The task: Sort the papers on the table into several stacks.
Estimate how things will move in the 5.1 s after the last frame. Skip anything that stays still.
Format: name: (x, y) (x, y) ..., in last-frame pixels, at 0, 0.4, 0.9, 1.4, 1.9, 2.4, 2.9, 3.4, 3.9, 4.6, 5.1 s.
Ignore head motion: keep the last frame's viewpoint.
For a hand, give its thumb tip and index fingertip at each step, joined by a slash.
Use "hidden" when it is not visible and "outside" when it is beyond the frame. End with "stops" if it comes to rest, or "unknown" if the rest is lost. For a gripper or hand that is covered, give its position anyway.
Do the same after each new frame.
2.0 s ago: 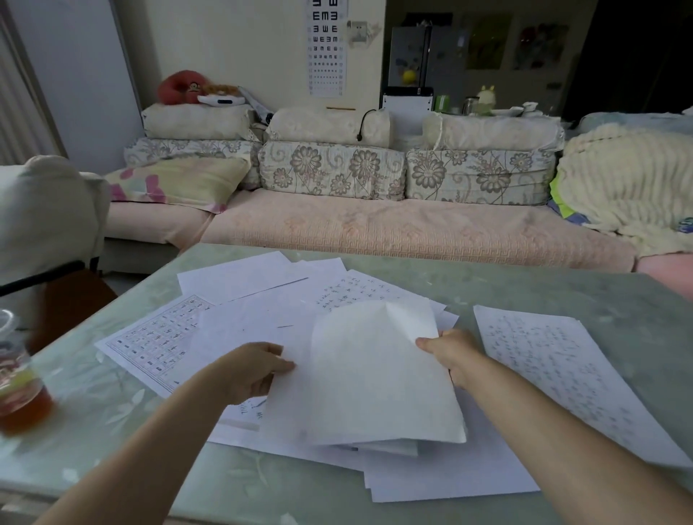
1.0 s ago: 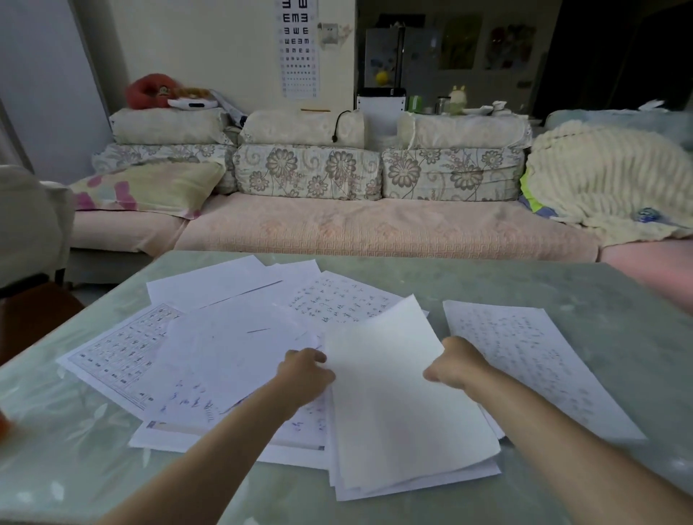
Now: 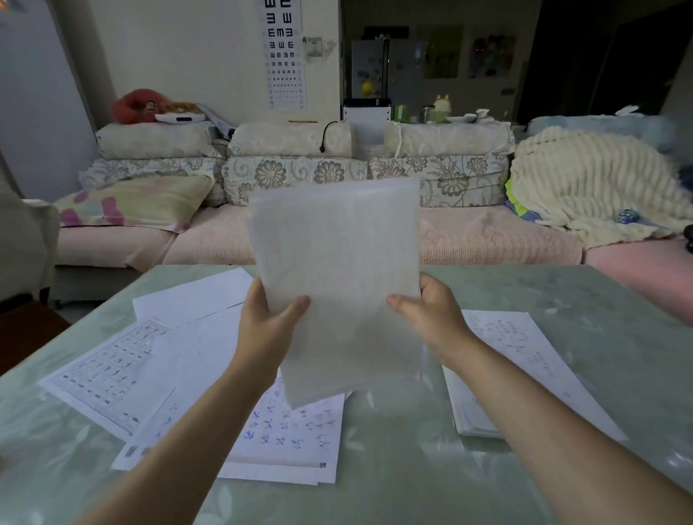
bunch of blank off-white sheets: (341, 287) (341, 318) (411, 340) (504, 373) (500, 377) (506, 358) stops
sheets with green handwriting: (331, 312) (331, 312) (331, 312) (331, 312) (331, 312) (331, 312) (339, 315) (344, 347) (327, 370) (323, 366) (342, 374)
white sheet with faint marks: (206, 352) (206, 352) (206, 352) (206, 352) (206, 352) (206, 352) (206, 352) (206, 352) (206, 352) (206, 352) (231, 349)
left hand: (306, 298)/(291, 273) (300, 317)/(288, 297) (355, 329)/(358, 324) (448, 360)/(452, 361) (445, 342)/(427, 324) (351, 370)/(341, 327) (349, 351)/(342, 334) (301, 364)/(317, 357) (290, 353)/(291, 359) (267, 365)/(279, 348) (255, 378)/(247, 364)
right hand: (388, 301)/(389, 289) (385, 326)/(383, 302) (462, 336)/(454, 322) (562, 368)/(556, 358) (539, 350)/(543, 336) (368, 375)/(372, 332) (369, 349)/(365, 350) (372, 338)/(378, 343) (350, 401)/(333, 371) (352, 354)/(353, 342) (373, 357)/(373, 354)

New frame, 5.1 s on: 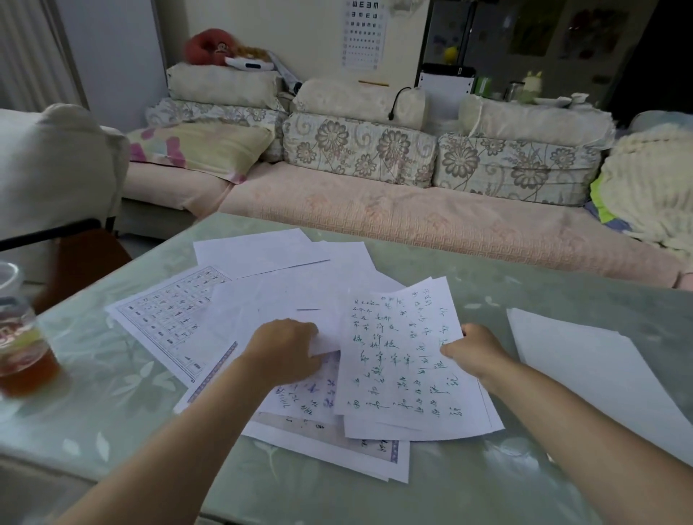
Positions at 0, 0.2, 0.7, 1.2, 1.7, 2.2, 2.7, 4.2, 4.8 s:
sheets with green handwriting: (406, 363) (408, 368) (388, 385) hidden hidden hidden hidden hidden hidden
white sheet with faint marks: (287, 312) (287, 302) (317, 350) (389, 384) (395, 376) (393, 386) stops
printed grid worksheet bunch: (171, 314) (171, 314) (171, 314) (171, 314) (171, 314) (171, 314) (171, 314) (185, 245) (177, 239)
left hand: (319, 349)/(310, 332) (287, 332)/(296, 342) (339, 329)/(354, 334) (399, 456)/(414, 437) (347, 335)/(341, 323) (320, 292)/(313, 283) (237, 286)/(211, 262) (189, 210)/(189, 207) (129, 175)/(59, 54)
right hand: (448, 353)/(447, 349) (457, 364)/(457, 358) (431, 374)/(421, 358) (436, 375)/(430, 371) (443, 359)/(430, 345) (397, 324)/(396, 298) (254, 283)/(266, 259) (266, 238)/(264, 248) (215, 216)/(234, 230)

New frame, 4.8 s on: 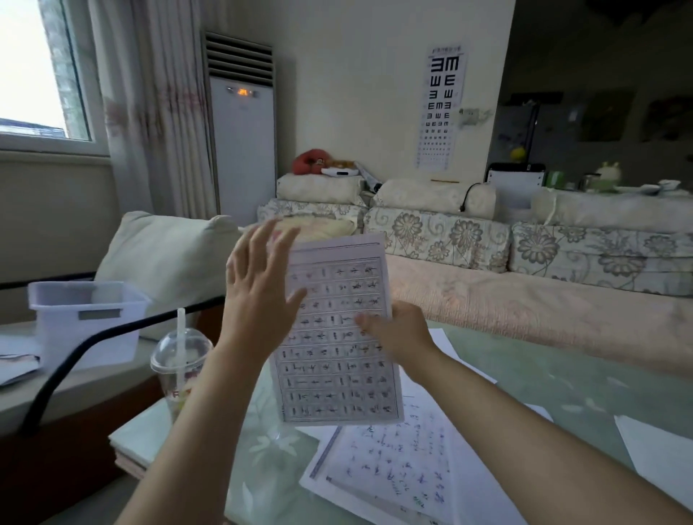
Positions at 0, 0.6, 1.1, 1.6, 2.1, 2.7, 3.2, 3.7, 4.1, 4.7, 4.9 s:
printed grid worksheet bunch: (334, 333) (457, 421) (531, 488) (499, 465) (530, 360) (534, 394) (624, 454) outside outside outside outside
left hand: (310, 290)/(292, 226) (411, 363)/(403, 367) (474, 436)/(463, 434) (471, 426)/(466, 414) (490, 357)/(481, 335) (494, 385)/(490, 370) (563, 420)/(559, 408) (663, 489)/(648, 477) (686, 496)/(659, 473) (491, 420)/(479, 391) (447, 430)/(421, 381)
right hand: (353, 315)/(363, 325) (503, 405)/(501, 390) (554, 458)/(565, 456) (555, 455)/(563, 437) (590, 372)/(597, 355) (592, 424)/(592, 404) outside outside outside (530, 449)/(529, 427) (458, 428)/(464, 398)

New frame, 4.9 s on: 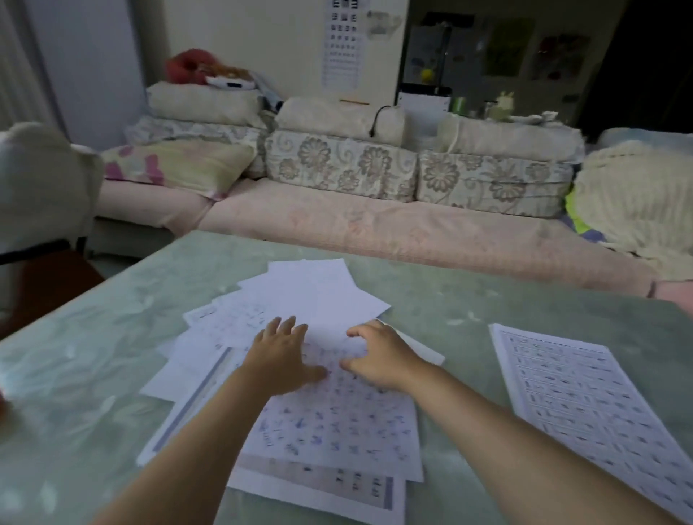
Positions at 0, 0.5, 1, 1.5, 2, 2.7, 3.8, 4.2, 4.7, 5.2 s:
bunch of blank white sheets: (319, 308) (318, 314) (296, 354) (294, 395) (302, 430) (307, 413) (322, 414) (318, 400) (362, 435) (328, 423)
purple-bordered practice sheet: (319, 485) (319, 485) (319, 485) (319, 485) (319, 485) (319, 485) (319, 485) (319, 485) (224, 411) (218, 366)
left hand: (328, 365)/(304, 317) (305, 363)/(289, 325) (180, 350)/(197, 329) (206, 338)/(235, 334) (265, 402)/(256, 348) (265, 355)/(276, 331) (272, 407)/(262, 336) (245, 344)/(249, 337) (237, 399)/(198, 364) (222, 340)/(229, 350)
right hand: (338, 361)/(348, 329) (344, 339)/(346, 341) (364, 394)/(334, 404) (291, 357)/(294, 331) (263, 341)/(297, 308) (338, 355)/(307, 353) (288, 365)/(299, 350) (330, 350)/(327, 338) (377, 381)/(360, 353) (337, 365)/(330, 355)

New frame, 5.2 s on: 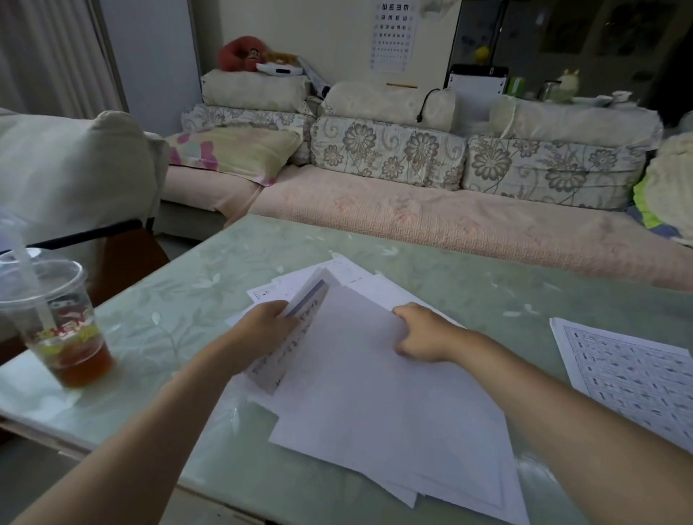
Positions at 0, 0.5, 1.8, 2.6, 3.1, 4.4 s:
bunch of blank white sheets: (390, 401) (380, 388) (501, 303) (538, 344) (672, 409) (597, 346)
left hand: (295, 314)/(299, 324) (330, 314)/(329, 311) (462, 271)/(442, 251) (480, 325)/(483, 310) (600, 371)/(580, 361) (393, 384)/(365, 326)
right hand: (400, 347)/(393, 336) (404, 336)/(396, 325) (555, 317)/(557, 280) (608, 362)/(596, 337) outside (416, 366)/(417, 341)

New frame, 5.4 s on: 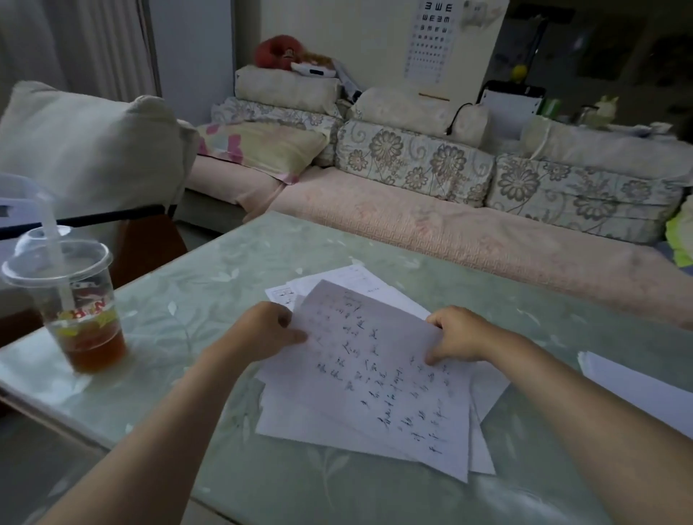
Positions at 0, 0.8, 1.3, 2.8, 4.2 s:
sheets with dark and red handwriting: (379, 373) (429, 362) (438, 379) (389, 365) (550, 334)
left hand: (304, 333)/(285, 333) (338, 306)/(329, 295) (358, 316)/(355, 308) (351, 287)/(350, 298) (508, 282)/(491, 254)
right hand: (424, 364)/(430, 346) (448, 319)/(447, 305) (420, 333)/(436, 309) (390, 322)/(401, 319) (577, 337)/(590, 304)

